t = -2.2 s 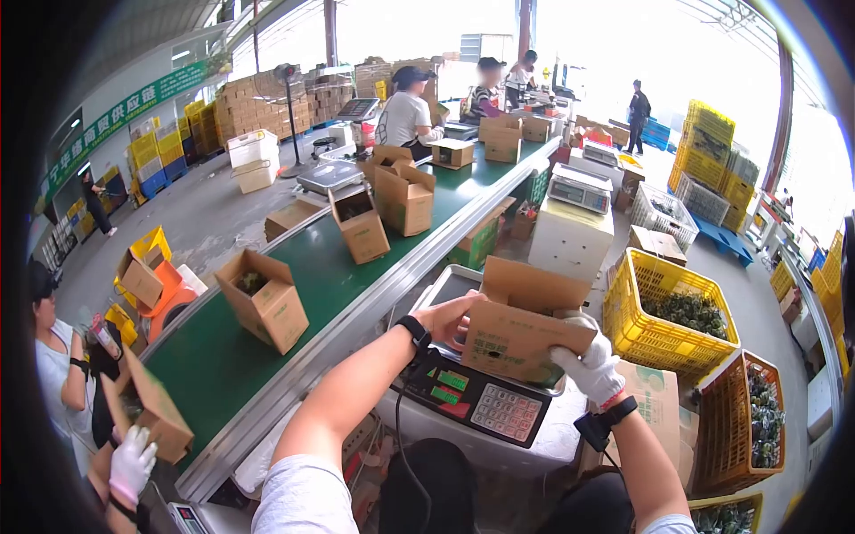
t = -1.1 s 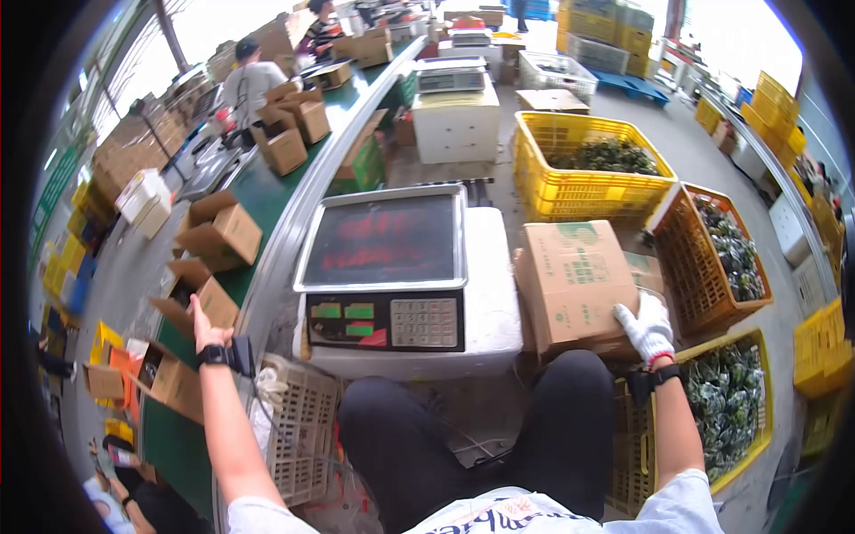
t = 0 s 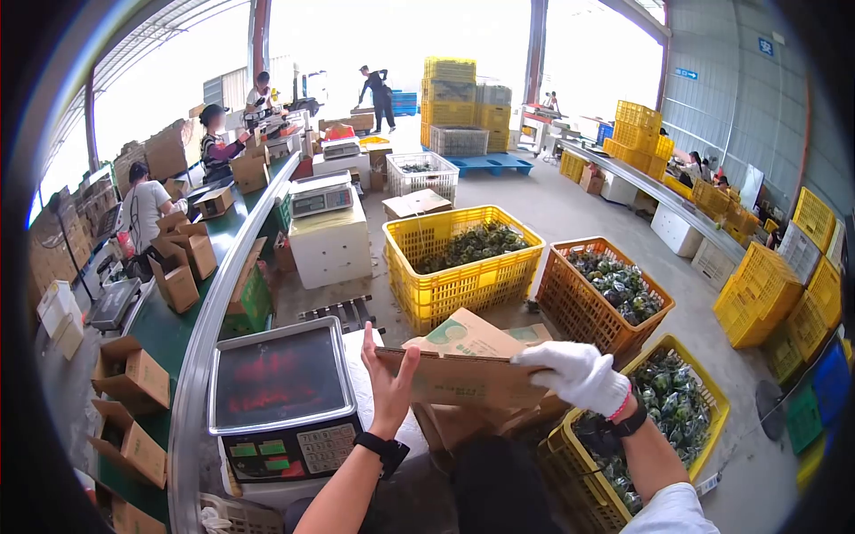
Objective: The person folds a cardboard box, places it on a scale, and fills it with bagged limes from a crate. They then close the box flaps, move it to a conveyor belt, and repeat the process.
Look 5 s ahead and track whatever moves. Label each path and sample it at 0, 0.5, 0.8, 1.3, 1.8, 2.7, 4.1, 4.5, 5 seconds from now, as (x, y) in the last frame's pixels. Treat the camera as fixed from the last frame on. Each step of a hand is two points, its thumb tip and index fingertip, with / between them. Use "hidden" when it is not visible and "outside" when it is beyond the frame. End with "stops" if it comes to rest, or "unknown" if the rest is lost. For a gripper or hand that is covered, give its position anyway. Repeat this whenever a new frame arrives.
brown cardboard box with green print: (465, 374) (458, 369) (476, 367) (477, 368) (479, 385) (645, 397) (634, 378) (617, 365) (604, 368)
green limes in a clear bag: hidden hidden hidden hidden hidden hidden (658, 388) (604, 356) hidden
left hand: (416, 350)/(373, 329) (434, 368)/(388, 329) (455, 389)/(434, 360) (460, 370)/(426, 319) (451, 377)/(437, 348) (632, 389)/(609, 356) (597, 378)/(610, 396) (569, 375)/(602, 390) (561, 374)/(585, 388)
right hand: (538, 373)/(527, 353) (513, 331)/(512, 328) (489, 312)/(490, 312) (483, 349)/(486, 304) (507, 372)/(489, 359) (665, 457)/(671, 469) (695, 380)/(686, 374) (610, 461)/(612, 447) (613, 463)/(614, 443)

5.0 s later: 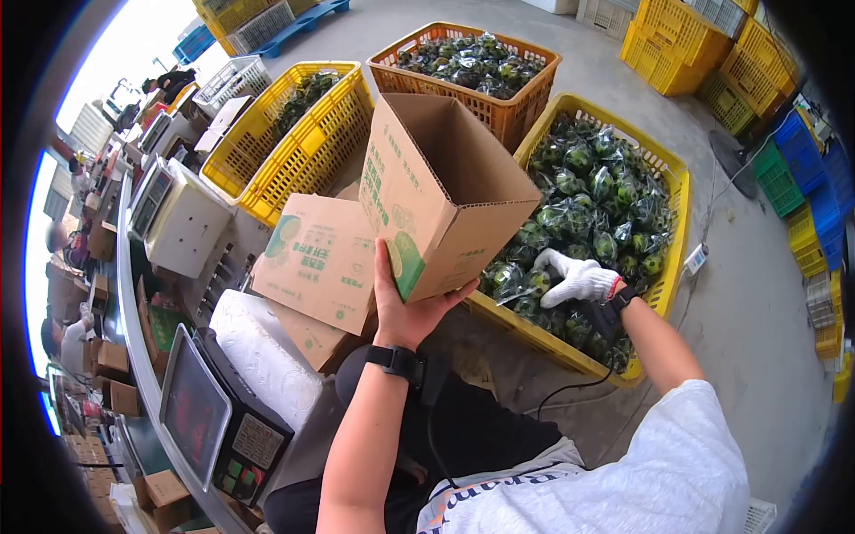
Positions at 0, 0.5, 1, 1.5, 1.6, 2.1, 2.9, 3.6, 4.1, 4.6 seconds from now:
brown cardboard box with green print: (441, 198) (445, 202) (488, 223) (552, 236) (547, 237) (537, 209) (163, 386) (170, 408) (160, 402) (160, 403)
green limes in a clear bag: (538, 282) (585, 267) hidden hidden hidden hidden hidden hidden hidden hidden
left hand: (376, 242)/(439, 232) (376, 245)/(437, 235) (433, 244)/(436, 227) (543, 228)/(496, 194) (538, 231)/(491, 198) (470, 235)/(488, 235) (178, 457)/(187, 417) (189, 428)/(198, 419) (185, 426)/(192, 416) (186, 434)/(195, 426)
right hand: (547, 304)/(539, 269) (595, 265)/(577, 253) (596, 282)/(603, 277) (612, 269)/(591, 265) (608, 262)/(585, 255) (613, 197)/(595, 174) (125, 456)/(123, 421) (158, 458)/(142, 443) (132, 434)/(110, 415) (344, 213)/(349, 191)

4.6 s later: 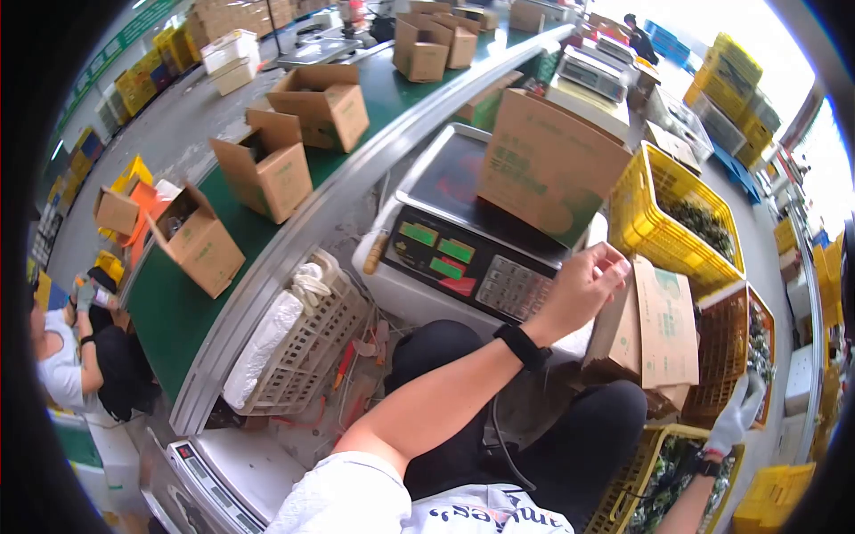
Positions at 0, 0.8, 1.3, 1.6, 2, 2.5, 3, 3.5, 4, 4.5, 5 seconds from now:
green limes in a clear bag: hidden hidden hidden hidden hidden hidden hidden (685, 439) (683, 124) hidden hidden
right hand: (741, 381)/(746, 377) (680, 476)/(696, 454) (676, 455)/(693, 446) (692, 450)/(703, 447) (679, 430)/(695, 419) (673, 462)/(682, 449) (677, 459)/(681, 448) (678, 445)/(688, 434) (690, 150)/(684, 130) (624, 101)/(612, 94) (568, 177)/(575, 142)

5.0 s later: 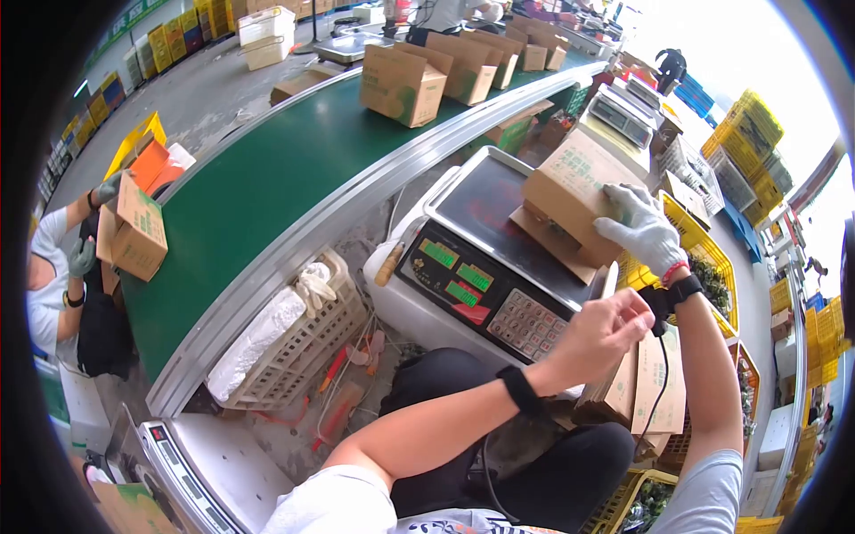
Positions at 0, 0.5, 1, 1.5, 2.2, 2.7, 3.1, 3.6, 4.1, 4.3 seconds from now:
brown cardboard box with green print: (581, 200) (582, 205) (583, 201) (597, 209) (584, 223) (579, 214) (572, 214) (567, 215) (571, 217) (579, 220)
green limes in a clear bag: hidden hidden hidden (636, 148) (623, 191) (623, 191) (601, 185) (576, 178) hidden hidden
left hand: (647, 312)/(642, 313) (522, 133)/(503, 142) (562, 177)/(535, 189) (532, 243)/(538, 168) (503, 269)/(525, 196) (535, 241)/(530, 169) (534, 241)/(528, 162) (535, 240)/(529, 155) (536, 244)/(529, 156) (536, 240)/(525, 145)
right hand: (604, 225)/(614, 190) (668, 192)/(669, 181) (642, 181)/(626, 178) (674, 166)/(643, 157) (667, 250)/(659, 195) (643, 229)/(645, 182) (571, 191)/(560, 177) (568, 202)/(553, 181) (594, 223)/(578, 203) (607, 190)/(598, 172)

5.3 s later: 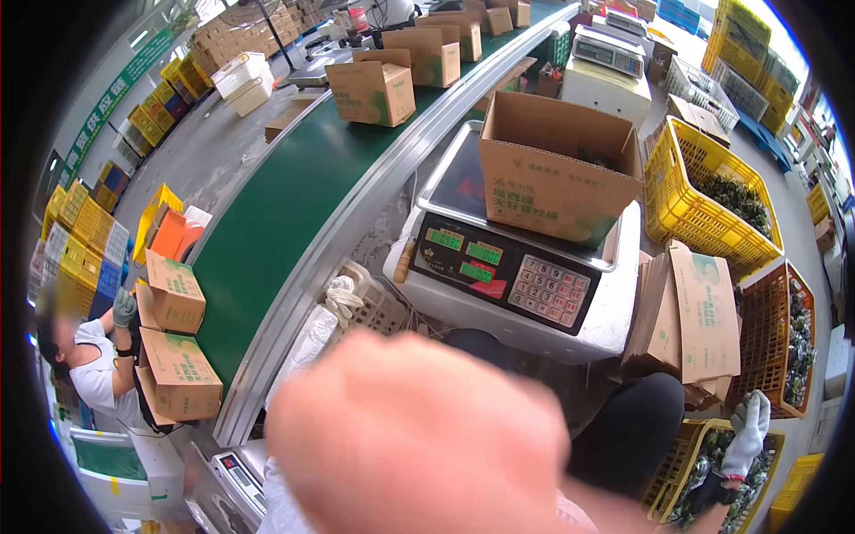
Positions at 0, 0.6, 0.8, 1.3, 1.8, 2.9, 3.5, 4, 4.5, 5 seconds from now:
brown cardboard box with green print: (558, 171) (558, 171) (560, 168) (559, 170) (577, 170) (272, 165) (251, 179) (301, 111) (736, 39) (736, 39)
left hand: (475, 527)/(504, 462) (391, 108)/(411, 145) (465, 112)/(481, 120) (518, 156)/(513, 128) (496, 158)/(505, 172) (248, 191)/(259, 189) (253, 200)/(259, 205) (282, 152)/(287, 143) (308, 114)/(303, 110) (689, 331)/(663, 329)
right hand: (757, 395)/(755, 389) (656, 231)/(680, 179) (617, 212)/(635, 153) (608, 198)/(603, 186) (616, 190)/(621, 172) (707, 315)/(717, 298) (709, 338)/(737, 324) (709, 346)/(738, 328) (715, 344)/(751, 321) (733, 339)/(756, 326)

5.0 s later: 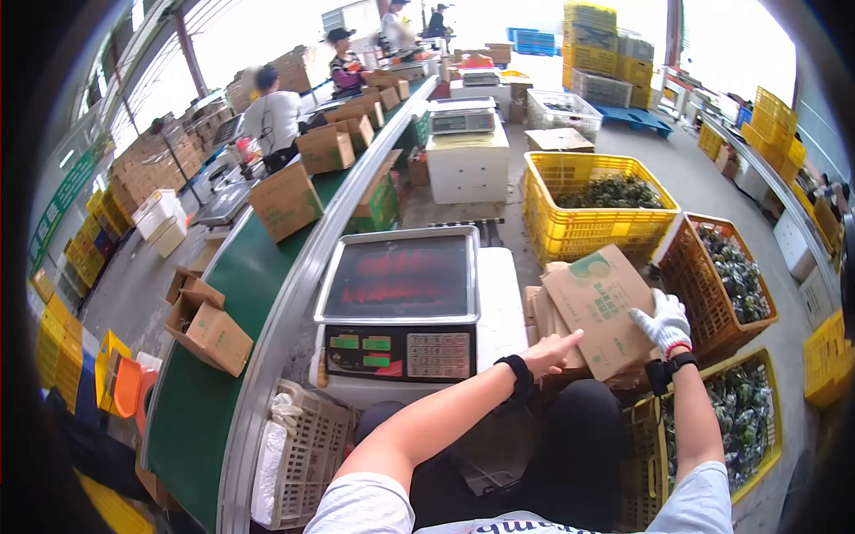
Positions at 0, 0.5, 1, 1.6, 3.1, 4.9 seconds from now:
brown cardboard box with green print: (604, 307) (608, 289) (611, 299) (630, 281) (626, 305) (719, 423)
left hand: (580, 332)/(564, 341) (589, 244)/(546, 231) (595, 271)/(553, 254) (622, 295)/(585, 236) (598, 304)/(616, 260) (725, 411)/(697, 398)
right hand: (635, 315)/(658, 291) (660, 300)/(662, 269) (664, 279)/(649, 271) (653, 242)/(650, 242) (664, 307)/(652, 280) (737, 429)/(743, 415)

